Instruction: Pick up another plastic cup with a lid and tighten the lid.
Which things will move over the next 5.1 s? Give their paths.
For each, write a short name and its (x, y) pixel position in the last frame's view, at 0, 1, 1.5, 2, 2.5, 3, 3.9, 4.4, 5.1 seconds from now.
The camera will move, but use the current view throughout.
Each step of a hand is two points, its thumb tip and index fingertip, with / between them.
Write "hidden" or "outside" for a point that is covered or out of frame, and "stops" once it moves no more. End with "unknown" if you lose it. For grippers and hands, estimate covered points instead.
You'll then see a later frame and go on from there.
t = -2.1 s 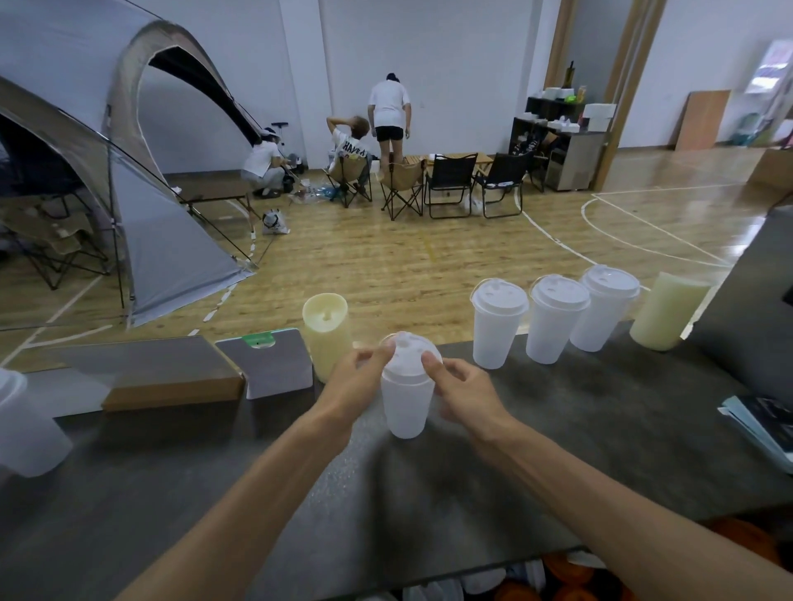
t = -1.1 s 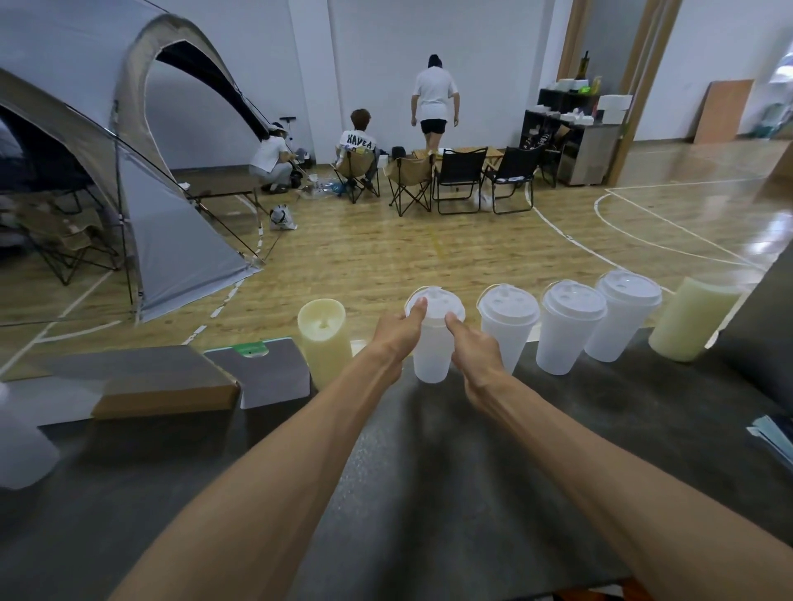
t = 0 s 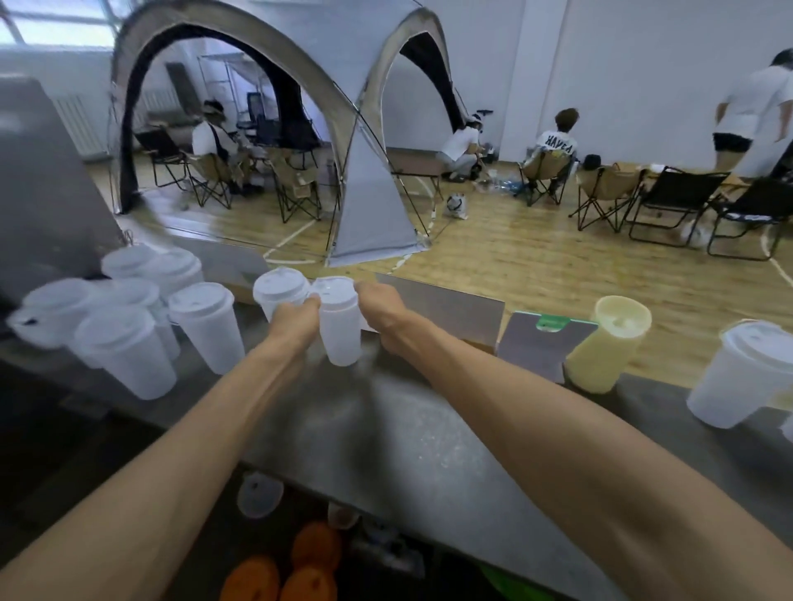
translucent plastic cup with lid: (338, 320) (671, 435) (689, 437) (694, 440) (700, 441) (706, 438) (700, 438) (700, 437) (713, 442)
left hand: (315, 293)/(312, 297) (652, 380)/(639, 378) (687, 394)/(664, 388) (683, 391)/(665, 385) (684, 390)/(663, 382) (695, 411)/(668, 376) (653, 370)/(671, 389) (657, 374)/(666, 371) (692, 366)/(686, 371)
right hand: (357, 286)/(353, 299) (712, 409)/(698, 409) (710, 384)/(688, 393) (719, 404)/(698, 404) (707, 417)/(694, 403) (703, 412)/(707, 385) stops

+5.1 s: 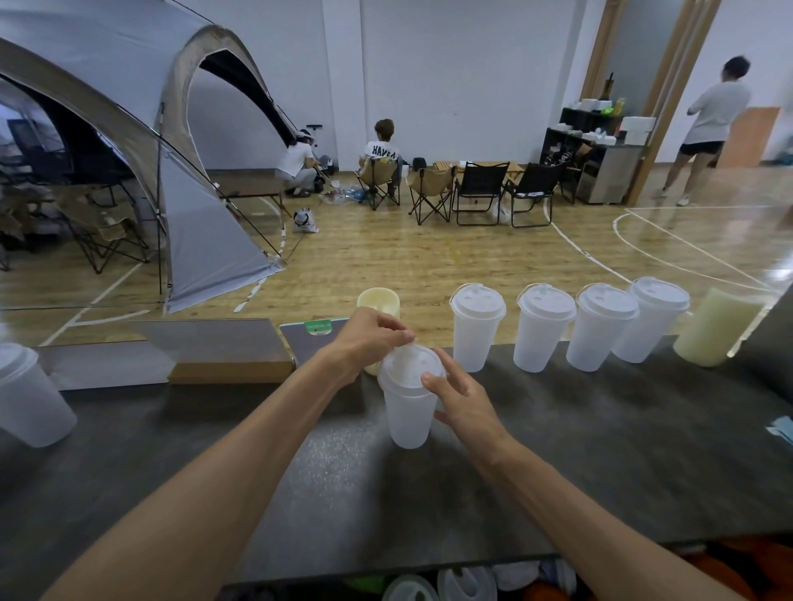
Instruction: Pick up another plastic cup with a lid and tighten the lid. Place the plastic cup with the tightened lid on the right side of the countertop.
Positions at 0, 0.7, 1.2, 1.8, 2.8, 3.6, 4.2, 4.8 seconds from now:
translucent plastic cup with lid: (410, 395) (410, 395) (488, 377) (716, 358) (696, 365) stops
translucent plastic cup with lid: (28, 395) (28, 395) (28, 395) (28, 395) (28, 395) outside (254, 387) (412, 380)
left hand: (414, 334)/(414, 339) (412, 339)/(412, 346) (473, 341)/(476, 347) (706, 328)/(687, 343) (405, 354)/(404, 362) outside (256, 361)/(236, 361) (397, 346)/(394, 347)
right hand: (419, 370)/(423, 344) (422, 368)/(430, 342) (508, 354)/(500, 350) (742, 339)/(722, 335) (425, 334)/(421, 330) (10, 356)/(14, 370) (280, 354)/(274, 353) (441, 355)/(425, 350)

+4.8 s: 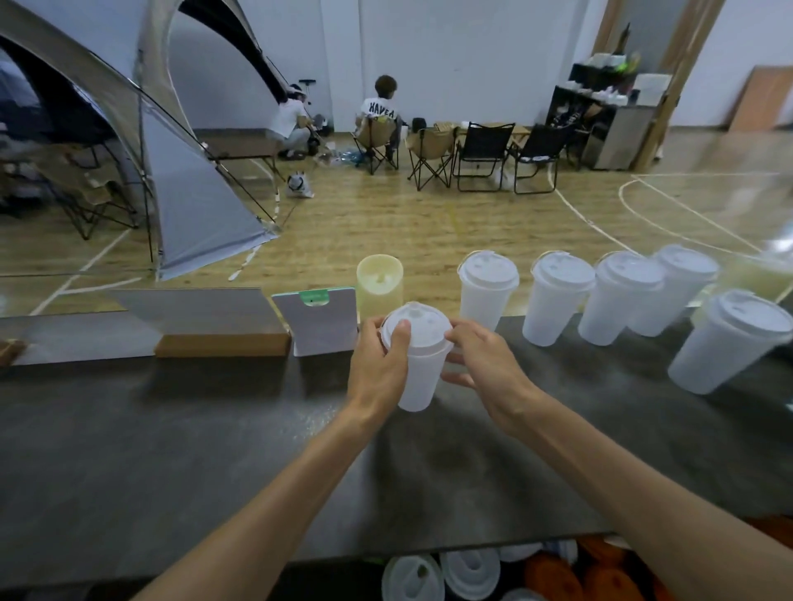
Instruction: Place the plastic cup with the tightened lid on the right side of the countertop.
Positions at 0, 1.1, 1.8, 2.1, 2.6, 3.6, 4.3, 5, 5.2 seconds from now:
translucent plastic cup with lid: (419, 356) (419, 353) (419, 353) (418, 352) (417, 352) (416, 353) (417, 356) (609, 341) (662, 343)
left hand: (402, 318)/(398, 320) (407, 323)/(405, 318) (428, 333)/(405, 310) (417, 327)/(410, 309) (395, 306)/(415, 314) (409, 288)/(417, 298) (416, 301)/(427, 299) (621, 314)/(604, 317) (686, 318)/(654, 325)
right hand: (449, 328)/(432, 323) (438, 313)/(416, 317) (439, 321)/(419, 318) (439, 320)/(438, 301) (439, 321)/(430, 306) (434, 319)/(425, 304) (438, 319)/(432, 305) (654, 317)/(635, 313) (712, 317)/(693, 314)

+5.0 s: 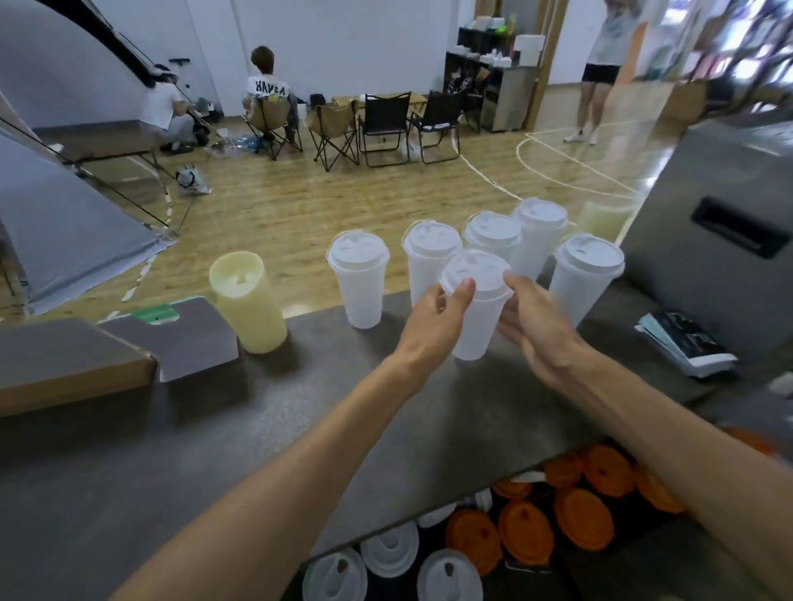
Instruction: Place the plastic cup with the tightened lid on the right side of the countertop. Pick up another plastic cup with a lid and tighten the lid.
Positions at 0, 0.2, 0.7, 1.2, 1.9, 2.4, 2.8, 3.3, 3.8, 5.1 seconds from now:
translucent plastic cup with lid: (476, 302) (520, 296) (525, 293) (531, 290) stops
translucent plastic cup with lid: hidden hidden hidden outside outside outside (52, 421) (251, 388) stops
left hand: (471, 277)/(465, 280) (530, 269)/(512, 279) (533, 261)/(503, 270) (270, 338)/(254, 324) outside outside (52, 373)/(115, 361) (226, 339)/(265, 342) (232, 343)/(269, 340) (260, 363)/(263, 336)
right hand: (503, 273)/(489, 272) (554, 264)/(538, 264) (577, 259)/(544, 268) (298, 331)/(285, 349) outside outside (147, 343)/(160, 363) (305, 336)/(300, 346) (277, 321)/(266, 340) (279, 354)/(276, 338)

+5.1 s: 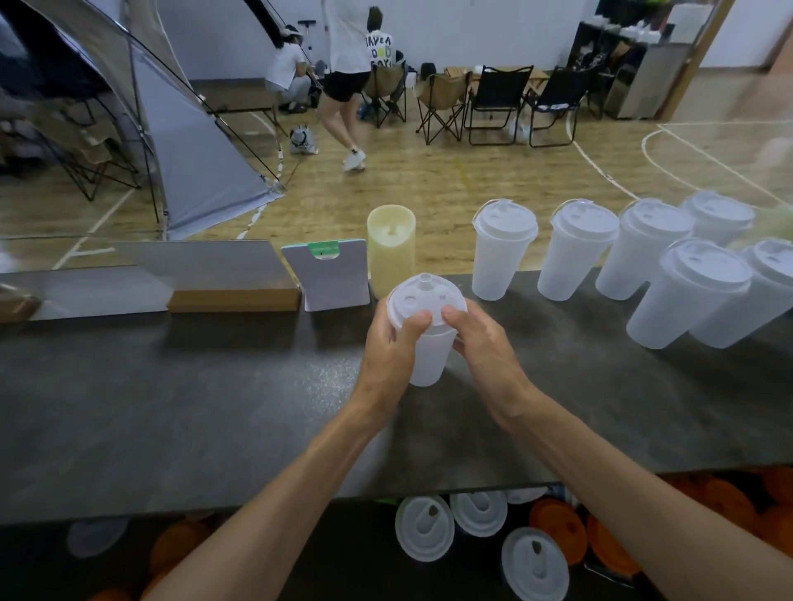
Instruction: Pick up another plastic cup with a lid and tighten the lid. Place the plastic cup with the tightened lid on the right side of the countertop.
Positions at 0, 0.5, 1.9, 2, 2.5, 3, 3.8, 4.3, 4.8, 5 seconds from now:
translucent plastic cup with lid: (428, 328) (426, 329) (428, 331) (427, 331) (441, 331) (607, 300) stops
left hand: (427, 309)/(421, 286) (402, 281)/(426, 286) (438, 271)/(448, 264) (431, 274)/(442, 273) (444, 273)/(449, 286) (581, 212)/(592, 244) (411, 290)/(438, 320) outside outside outside
right hand: (444, 304)/(432, 290) (444, 304)/(426, 289) (448, 307)/(434, 292) (444, 308)/(430, 293) (467, 303)/(456, 294) (664, 266)/(641, 266) (525, 353)/(513, 353) outside outside outside

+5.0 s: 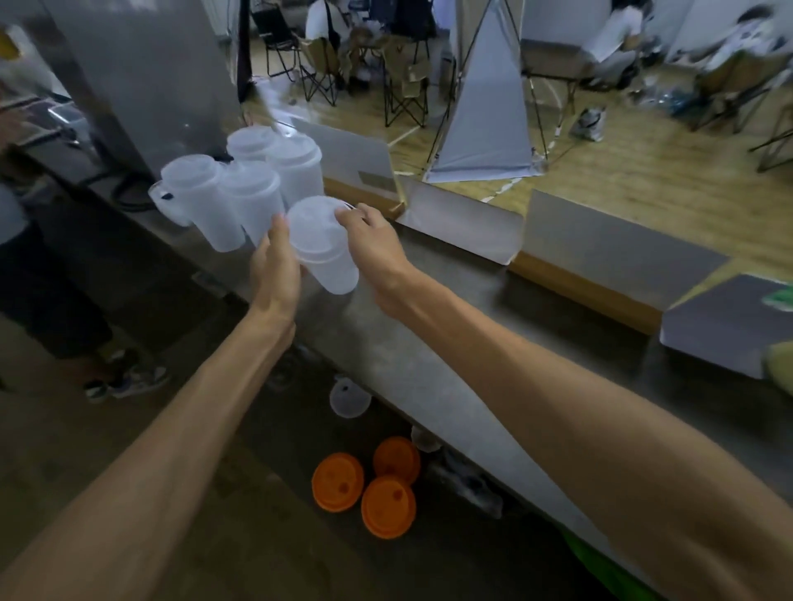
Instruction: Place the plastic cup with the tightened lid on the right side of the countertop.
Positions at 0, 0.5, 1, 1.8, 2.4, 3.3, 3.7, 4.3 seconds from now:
translucent plastic cup with lid: (325, 244) outside outside outside outside outside outside outside
left hand: (285, 210)/(296, 210) outside/(765, 336) outside outside outside outside outside outside
right hand: (343, 210)/(351, 211) outside outside outside outside outside outside outside

